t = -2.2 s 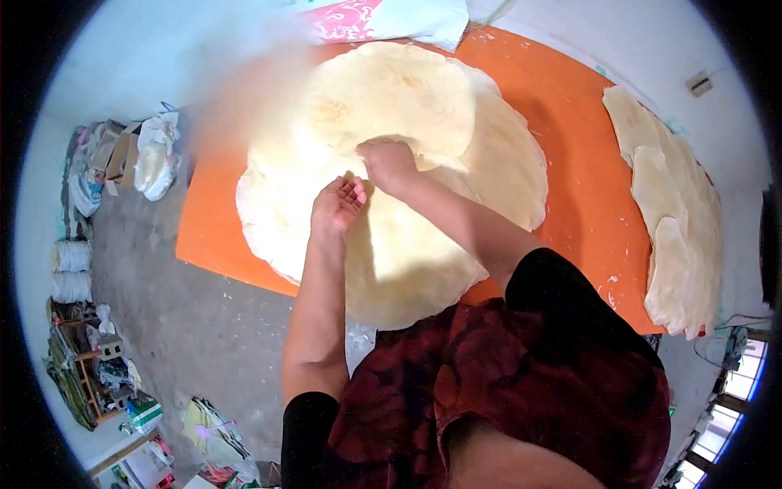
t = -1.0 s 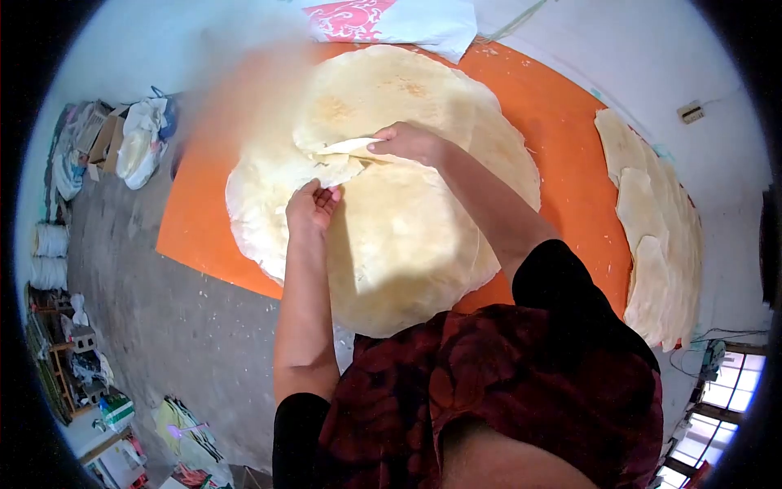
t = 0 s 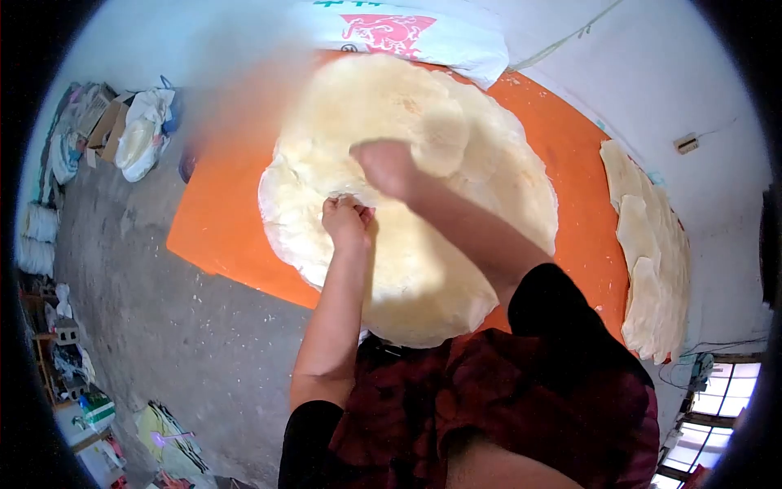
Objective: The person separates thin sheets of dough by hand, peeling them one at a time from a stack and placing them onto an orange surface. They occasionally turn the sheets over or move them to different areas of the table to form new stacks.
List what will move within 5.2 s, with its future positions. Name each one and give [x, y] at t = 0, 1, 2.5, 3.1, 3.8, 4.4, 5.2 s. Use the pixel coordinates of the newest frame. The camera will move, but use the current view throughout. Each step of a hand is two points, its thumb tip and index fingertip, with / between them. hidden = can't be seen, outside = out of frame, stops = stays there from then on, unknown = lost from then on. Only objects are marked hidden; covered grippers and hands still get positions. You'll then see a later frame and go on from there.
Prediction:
thin round pale dough sheet: [381, 112] [356, 84] [429, 234] [463, 165] [583, 267] [577, 275] [578, 287]
left hand: [347, 197]/[347, 195] [335, 222]/[338, 216] [401, 324]/[407, 320] [448, 312]/[441, 279] [454, 310]/[449, 281] [502, 309]/[500, 297] [503, 299]/[497, 294]
right hand: [370, 158]/[365, 156] [406, 82]/[409, 79] [444, 327]/[446, 317] [512, 179]/[511, 153] [604, 306]/[599, 300] [589, 320]/[583, 316] [623, 262]/[619, 261]

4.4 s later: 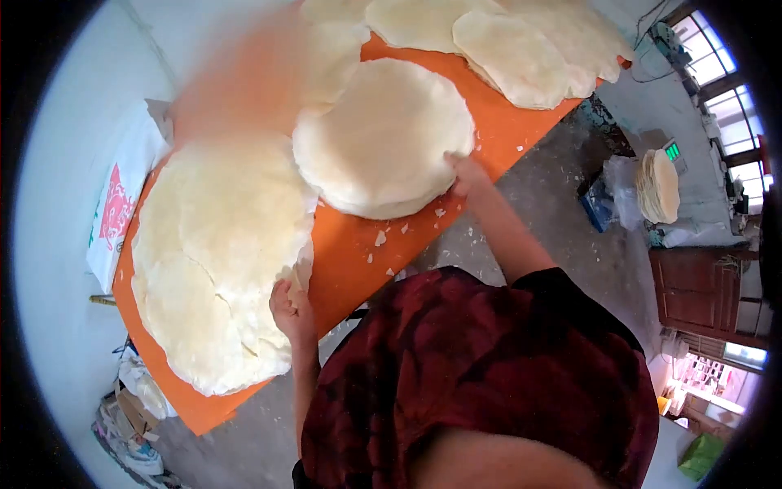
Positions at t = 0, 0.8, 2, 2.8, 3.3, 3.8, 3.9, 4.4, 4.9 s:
thin round pale dough sheet: [384, 132] [400, 136] stops
thin round cream dough sheet: [244, 220] [250, 211] [279, 175] [258, 137] [244, 107] [146, 127] [159, 134] [235, 195] [235, 214]
round yellowish dough sheet: hidden hidden hidden hidden [224, 237] [227, 224] [228, 226] [257, 262] [252, 249]
left hand: [297, 290]/[287, 283] [279, 290]/[278, 288] [251, 280]/[252, 283] unknown
right hand: [445, 151]/[439, 152] [396, 67]/[394, 72] [266, 236]/[263, 233] unknown

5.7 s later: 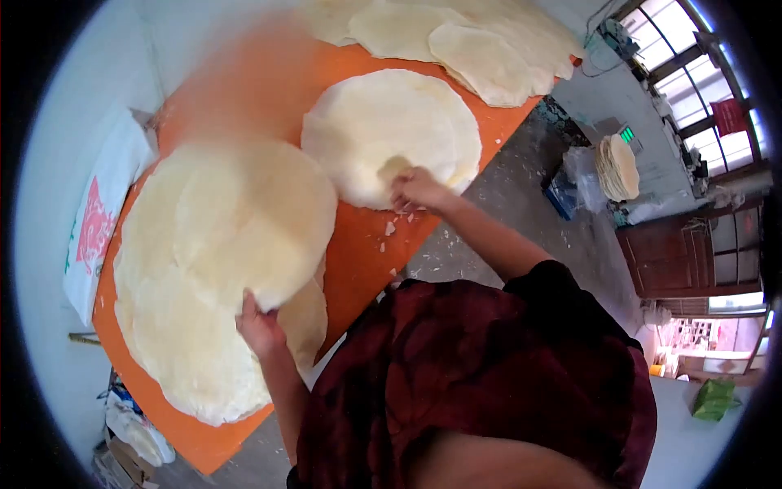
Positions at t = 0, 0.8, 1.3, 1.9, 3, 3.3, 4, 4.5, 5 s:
thin round cream dough sheet: [391, 137] [400, 127] [408, 134] [410, 134] [404, 154] [404, 154] hidden hidden hidden
round yellowish dough sheet: [254, 222] [256, 229] [256, 232] [252, 233] [256, 246] [224, 132] [418, 128] stops
left hand: [246, 290]/[250, 284] [262, 302]/[259, 303] [260, 302]/[260, 302] [259, 303]/[257, 303] [274, 340]/[297, 311] [292, 244]/[308, 237] [383, 169]/[380, 170] [384, 184]/[373, 188] [375, 171]/[370, 182]
right hand: [392, 186]/[392, 192] [440, 89]/[443, 91] [461, 114]/[464, 117] [466, 122]/[473, 116] [292, 259]/[293, 251] [297, 71]/[291, 59] [471, 127]/[466, 132] [480, 137]/[483, 119] [476, 139]/[474, 124]

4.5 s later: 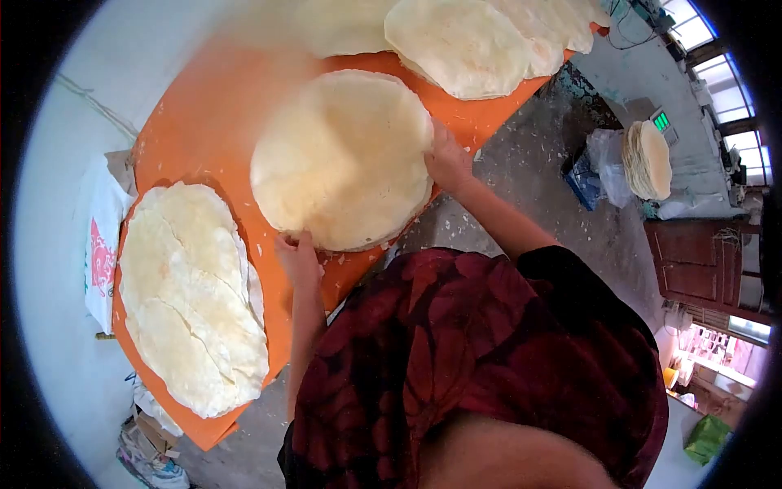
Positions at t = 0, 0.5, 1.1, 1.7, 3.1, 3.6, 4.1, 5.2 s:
round yellowish dough sheet: [342, 159] [342, 159] [335, 162] [331, 157] [317, 173] [322, 169] [323, 164] [327, 145]
round dough sheet with toasted spots: hidden hidden hidden hidden hidden hidden [338, 241] [326, 220]
left hand: [305, 230]/[297, 232] [292, 218]/[290, 228] [288, 217]/[281, 216] [321, 232]/[277, 220] [298, 249]/[300, 243] [300, 242]/[300, 242] [290, 243]/[295, 237] [299, 234]/[300, 237]
right hand: [430, 153]/[435, 126] [427, 154]/[426, 133] [404, 167]/[399, 140] [380, 132]/[387, 99] [352, 226]/[333, 215] [362, 224]/[349, 212] [353, 215]/[353, 200] [357, 198]/[354, 190]

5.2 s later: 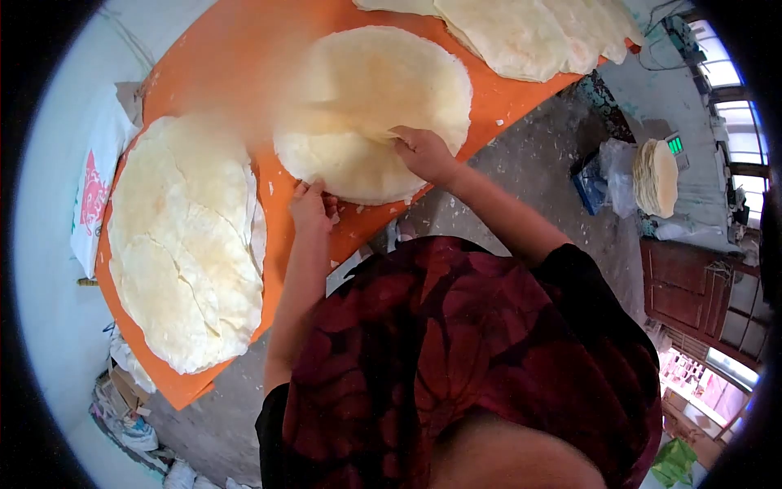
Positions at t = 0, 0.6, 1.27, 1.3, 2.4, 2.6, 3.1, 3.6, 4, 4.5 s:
round yellowish dough sheet: [373, 86] [368, 108] [377, 107] [376, 109] [384, 75] [386, 72] [357, 61] [364, 78] [346, 38] [357, 107]
round dough sheet with toasted spots: [352, 165] hidden hidden hidden [363, 151] [373, 151] [362, 153] [362, 149] [355, 145] hidden
left hand: [320, 176]/[321, 180] [313, 181]/[319, 180] [321, 171]/[321, 177] [321, 169]/[321, 175] [335, 185]/[341, 187] [340, 173]/[344, 179] [334, 183]/[340, 183] stops
right hand: [394, 144]/[390, 137] [374, 186]/[363, 166] [385, 187]/[387, 151] [390, 182]/[393, 143] [384, 114]/[379, 114] [391, 93]/[389, 94] [377, 116]/[375, 110] [370, 118]/[368, 118] [378, 94]/[366, 82] [362, 184]/[362, 175]

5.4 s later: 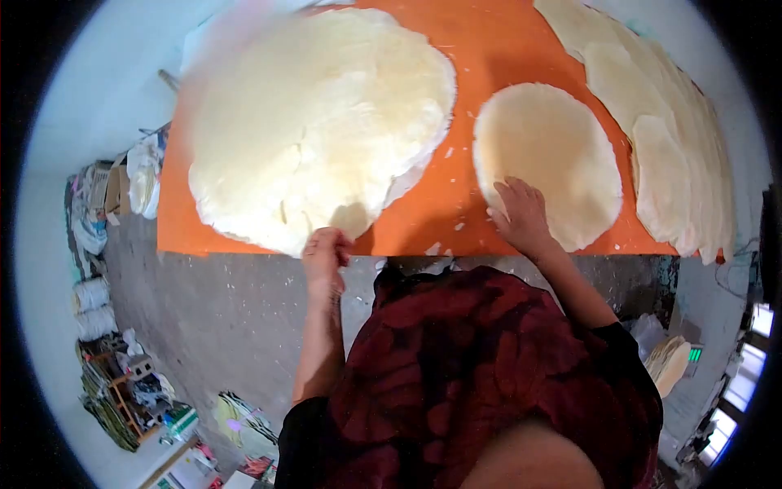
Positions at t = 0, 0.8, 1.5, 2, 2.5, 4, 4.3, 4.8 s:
round yellowish dough sheet: [547, 165] [515, 129] stops
thin ragged-edged dough sheet: [320, 147] [267, 153] [214, 109] [272, 91] [300, 55] [252, 97] [252, 103] [245, 89]
left hand: [334, 231]/[339, 232] [227, 219]/[231, 218] [223, 237]/[226, 239] [232, 222]/[237, 221] [252, 149]/[259, 140] [205, 169]/[207, 168] [204, 161]/[210, 163] [188, 149]/[195, 147]
right hand: [497, 212]/[502, 184] [254, 219]/[234, 198] [180, 109]/[175, 110] [248, 94]/[256, 94] [294, 91]/[293, 91] [241, 140]/[239, 137] [240, 148]/[234, 141] [243, 119]/[247, 115]

